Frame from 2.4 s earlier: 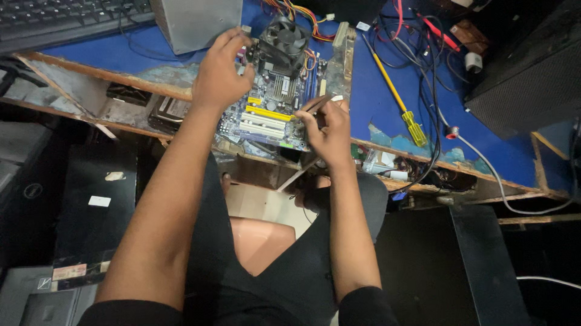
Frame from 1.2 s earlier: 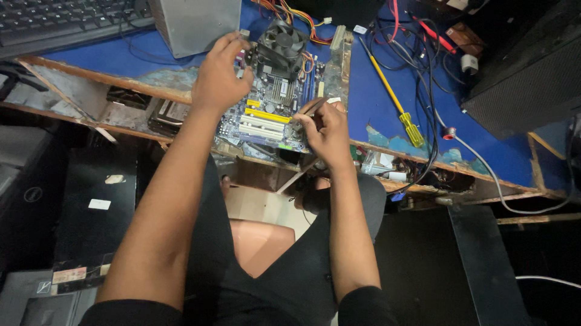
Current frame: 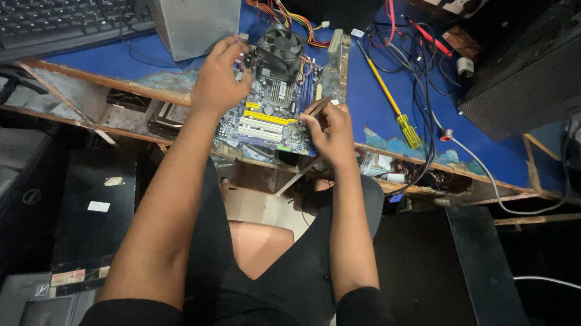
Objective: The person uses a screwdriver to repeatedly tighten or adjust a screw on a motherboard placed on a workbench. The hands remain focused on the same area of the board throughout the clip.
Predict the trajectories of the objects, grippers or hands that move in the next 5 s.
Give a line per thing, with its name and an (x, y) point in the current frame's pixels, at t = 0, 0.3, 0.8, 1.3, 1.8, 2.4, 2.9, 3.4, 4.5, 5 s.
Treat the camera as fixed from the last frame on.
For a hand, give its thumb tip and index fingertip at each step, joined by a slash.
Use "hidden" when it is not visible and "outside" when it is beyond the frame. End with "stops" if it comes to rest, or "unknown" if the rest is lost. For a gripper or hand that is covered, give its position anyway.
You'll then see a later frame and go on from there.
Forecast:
metal tweezers: (317, 109) (316, 110) (317, 109) (334, 104) (314, 105) (347, 110) (303, 126) (306, 127) (314, 125) (308, 129)
right hand: (302, 117)/(307, 116) (303, 118)/(307, 116) (303, 117)/(308, 114) (315, 111)/(325, 108) (301, 111)/(308, 108) (327, 116)/(339, 116) (315, 134)/(310, 125) (317, 137)/(312, 125) (324, 135)/(311, 125) (320, 142)/(304, 127)

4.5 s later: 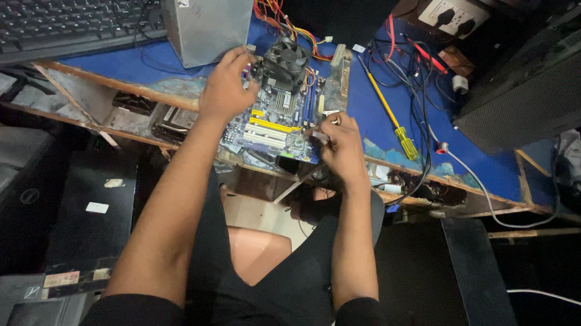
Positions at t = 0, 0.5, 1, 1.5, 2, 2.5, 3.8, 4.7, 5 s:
metal tweezers: (317, 135) (310, 139) (315, 135) (309, 136) (312, 137) (335, 152) (304, 149) (360, 127) (355, 120)
right hand: (326, 145)/(313, 135) (321, 152)/(306, 137) (314, 142)/(318, 135) (311, 142)/(313, 136) (320, 148)/(318, 141) (340, 160)/(343, 155) (311, 156)/(293, 143) (331, 139)/(351, 126) (327, 139)/(347, 117)

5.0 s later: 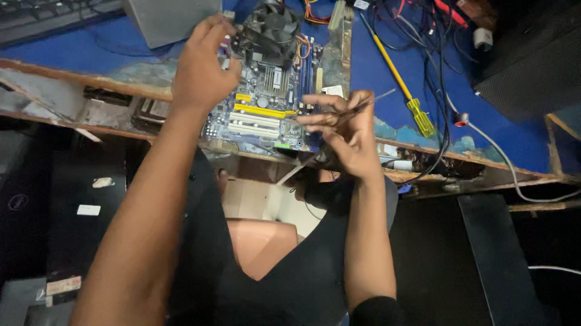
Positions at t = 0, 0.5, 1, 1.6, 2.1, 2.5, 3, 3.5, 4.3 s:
metal tweezers: (358, 108) (344, 111) (355, 104) (336, 112) (335, 111) (330, 115) (338, 113) (340, 110) (327, 112)
right hand: (325, 130)/(347, 105) (320, 128)/(330, 110) (333, 112)/(333, 105) (321, 116)/(317, 111) (319, 117)/(319, 113) (317, 117)/(316, 118) (321, 115)/(320, 116) (326, 113)/(321, 110) (316, 116)/(314, 119)

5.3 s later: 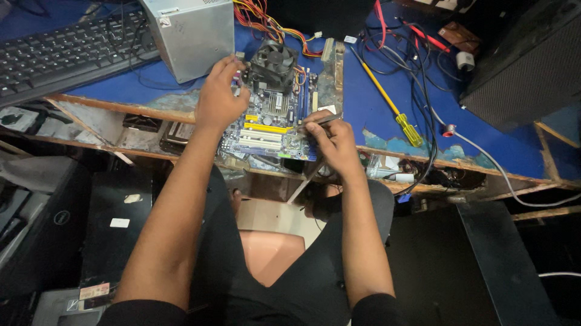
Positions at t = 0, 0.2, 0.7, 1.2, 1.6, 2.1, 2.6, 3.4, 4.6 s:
metal tweezers: (320, 120) (318, 122) (317, 122) (314, 114) (317, 112) (313, 112) (313, 111) (315, 112) (322, 114)
right hand: (309, 124)/(308, 125) (308, 125)/(307, 126) (306, 125)/(305, 126) (303, 117)/(303, 122) (308, 113)/(301, 119) (305, 114)/(299, 119) (304, 113)/(299, 120) (307, 111)/(302, 118) (312, 119)/(309, 124)

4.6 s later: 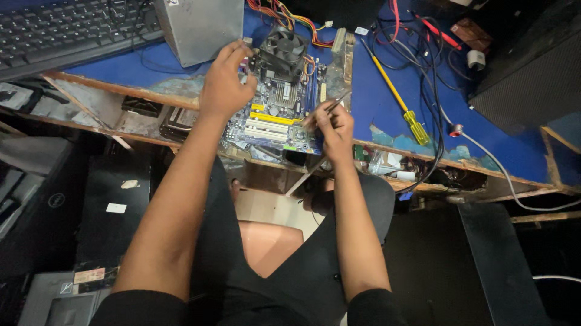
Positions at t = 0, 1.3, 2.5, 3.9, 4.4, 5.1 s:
metal tweezers: (330, 107) (340, 121) (333, 120) (332, 116) (327, 116) (322, 116)
right hand: (320, 111)/(317, 116) (320, 129)/(318, 128) (320, 133)/(315, 133) (314, 132)/(313, 131) (310, 133)/(310, 132) (311, 134)/(307, 130)

